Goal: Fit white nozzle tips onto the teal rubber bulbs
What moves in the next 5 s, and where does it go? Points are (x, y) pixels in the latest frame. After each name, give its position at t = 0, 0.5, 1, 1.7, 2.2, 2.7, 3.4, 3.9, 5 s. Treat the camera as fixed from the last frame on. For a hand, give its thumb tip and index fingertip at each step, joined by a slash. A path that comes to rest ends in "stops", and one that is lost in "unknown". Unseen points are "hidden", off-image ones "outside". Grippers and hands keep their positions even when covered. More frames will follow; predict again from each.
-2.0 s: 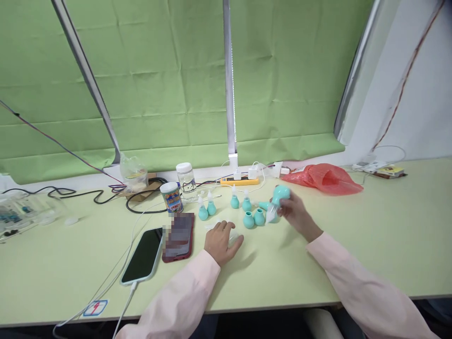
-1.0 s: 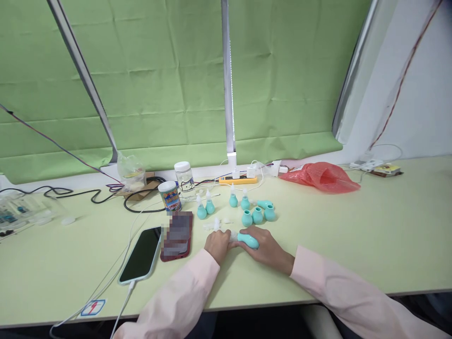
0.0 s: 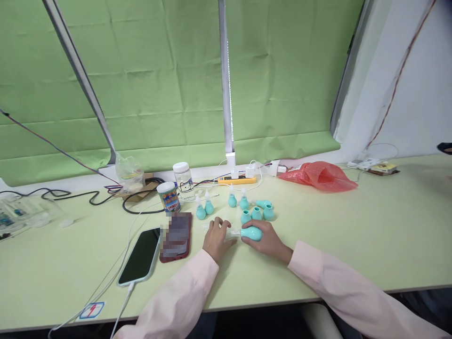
clear plastic nozzle: (235, 234) (238, 233) (239, 236) (242, 241) (241, 239) (242, 235) (241, 235) (241, 234) (241, 239)
left hand: (232, 240)/(231, 227) (237, 232)/(241, 228) (238, 234)/(240, 236) (238, 241)/(238, 245) (239, 240)/(238, 247) (242, 238)/(247, 234) (242, 236)/(243, 237) (240, 236)/(244, 232) (238, 238)/(240, 242)
right hand: (244, 238)/(243, 230) (245, 237)/(243, 228) (246, 240)/(243, 232) (251, 245)/(245, 240) (250, 243)/(246, 237) (250, 241)/(247, 234) (249, 240)/(247, 233) (249, 239)/(247, 232) (250, 244)/(246, 237)

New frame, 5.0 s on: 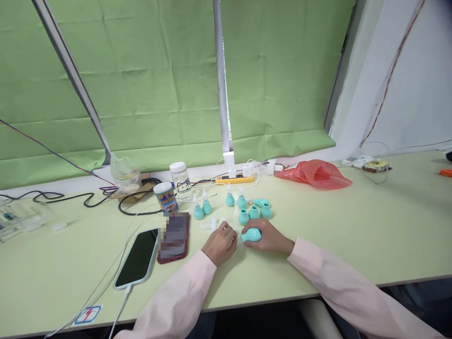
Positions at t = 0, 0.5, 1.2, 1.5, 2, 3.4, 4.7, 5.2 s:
teal rubber bulb: (251, 234) (254, 229) (251, 235) (246, 242) (248, 244) (277, 206) stops
teal rubber bulb: (261, 202) (261, 202) (261, 202) (261, 202) (261, 202) (261, 202) (242, 237) (248, 238)
left hand: (236, 238)/(238, 242) (232, 232)/(235, 234) (224, 228)/(228, 227) (237, 235)/(234, 244) (239, 233)/(234, 252) (235, 242)/(235, 238) (226, 222)/(223, 236) (217, 212)/(216, 231)
right hand: (248, 243)/(244, 237) (245, 236)/(248, 232) (245, 243)/(244, 236) (240, 247)/(241, 241) (245, 254)/(245, 246) (275, 201)/(277, 197) (241, 241)/(235, 231) (241, 241)/(237, 228)

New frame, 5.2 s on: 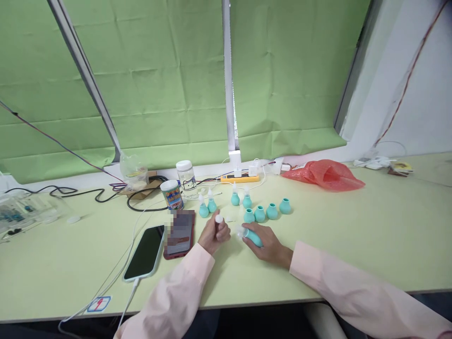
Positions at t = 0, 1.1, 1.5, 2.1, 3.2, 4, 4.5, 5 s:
teal rubber bulb: (254, 237) (251, 231) (251, 233) (253, 233) (248, 235) (250, 233) (250, 232) (252, 228)
clear plastic nozzle: (242, 232) (240, 226) (241, 227) (243, 226) (239, 224) stops
left hand: (223, 210)/(222, 229) (239, 229)/(240, 234) (239, 231)/(241, 232) (238, 228)/(242, 232) (238, 230)/(241, 227) (235, 227)/(239, 224) (235, 229)/(239, 230) (234, 228)/(235, 233)
right hand: (247, 240)/(243, 227) (246, 233)/(245, 226) (245, 235)/(245, 228) (246, 235)/(245, 226) (242, 229)/(247, 229) stops

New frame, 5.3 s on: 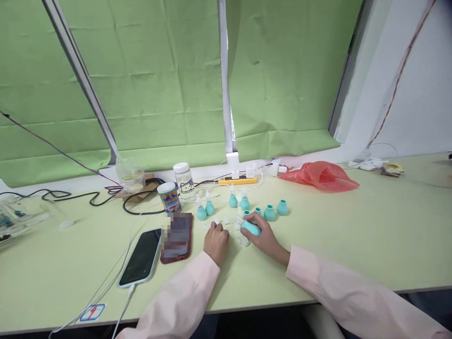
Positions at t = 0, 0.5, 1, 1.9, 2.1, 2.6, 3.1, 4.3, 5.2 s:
teal rubber bulb: (251, 228) (246, 244) (249, 243) (261, 201) stops
teal rubber bulb: (244, 203) (244, 203) (244, 203) (244, 203) (244, 203) (251, 193) (241, 237) (247, 240) (249, 246)
clear plastic nozzle: (240, 221) (233, 229) (226, 237) hidden hidden hidden hidden hidden hidden
clear plastic nozzle: (244, 193) (244, 193) (244, 193) (244, 193) (244, 193) (252, 183) (234, 235) (240, 227) (241, 229)
left hand: (227, 233)/(228, 239) (237, 232)/(233, 246) (230, 223)/(224, 243) (234, 243)/(233, 235) (234, 243)/(233, 236) (236, 238)/(234, 235) (233, 229)/(232, 240) (237, 244)/(237, 237) (237, 233)/(241, 229)
right hand: (243, 230)/(246, 223) (239, 250)/(240, 241) (242, 257)/(241, 255) (256, 200)/(257, 197) (250, 196)/(250, 187) (247, 192)/(245, 189) (244, 242)/(241, 245) (242, 238)/(241, 220) (241, 237)/(238, 222)

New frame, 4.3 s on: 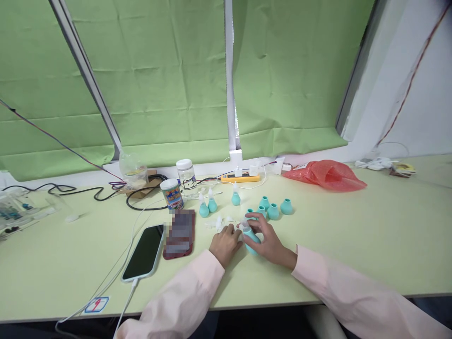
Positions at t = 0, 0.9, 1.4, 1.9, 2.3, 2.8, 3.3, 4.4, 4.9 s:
teal rubber bulb: (251, 240) (253, 246) (253, 244) (253, 245) (254, 243) (260, 235) (254, 235) (260, 220) (270, 223)
clear plastic nozzle: (244, 226) (245, 228) (244, 229) (244, 228) (244, 228) (249, 219) (240, 228) (235, 227) (240, 243)
left hand: (240, 243)/(239, 235) (240, 232)/(244, 228) (239, 234)/(244, 230) (240, 232)/(242, 233) (239, 232)/(241, 233) (236, 224)/(237, 227) (231, 232)/(237, 233) (229, 219)/(226, 233) (244, 248)/(243, 242)
right hand: (245, 237)/(245, 218) (244, 236)/(241, 221) (244, 235)/(241, 220) (244, 236)/(242, 220) (245, 236)/(242, 220) (251, 226)/(247, 212) (244, 236)/(242, 225) (254, 223)/(253, 219) (269, 224)/(267, 220)

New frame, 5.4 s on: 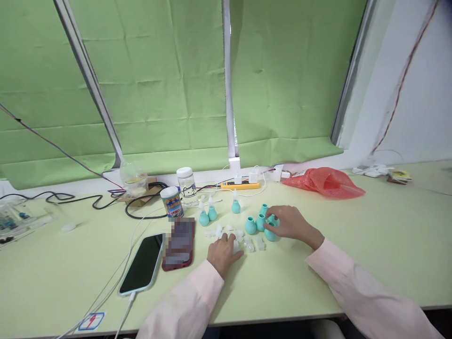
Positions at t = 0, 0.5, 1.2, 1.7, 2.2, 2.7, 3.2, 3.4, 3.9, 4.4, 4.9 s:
teal rubber bulb: (236, 207) (235, 205) (254, 224) (251, 247) (257, 239) (255, 239) (254, 237) (254, 236) (253, 234) (257, 246) (259, 238)
left hand: (240, 252)/(234, 240) (240, 255)/(233, 242) (226, 228)/(230, 232) (229, 224)/(227, 244) (232, 239)/(232, 234) (240, 237)/(242, 235) (240, 236)/(242, 235) (240, 236)/(241, 238) (242, 243)/(245, 246) (242, 253)/(246, 257) (245, 246)/(248, 245)
right hand: (266, 223)/(266, 219) (233, 213)/(229, 200) (252, 225)/(244, 222) (251, 254)/(243, 254) (251, 240)/(247, 228) (250, 242)/(243, 235) (251, 240)/(242, 241) (252, 240)/(243, 243) (255, 241)/(246, 249) (256, 251)/(250, 254) (258, 247)/(255, 240)

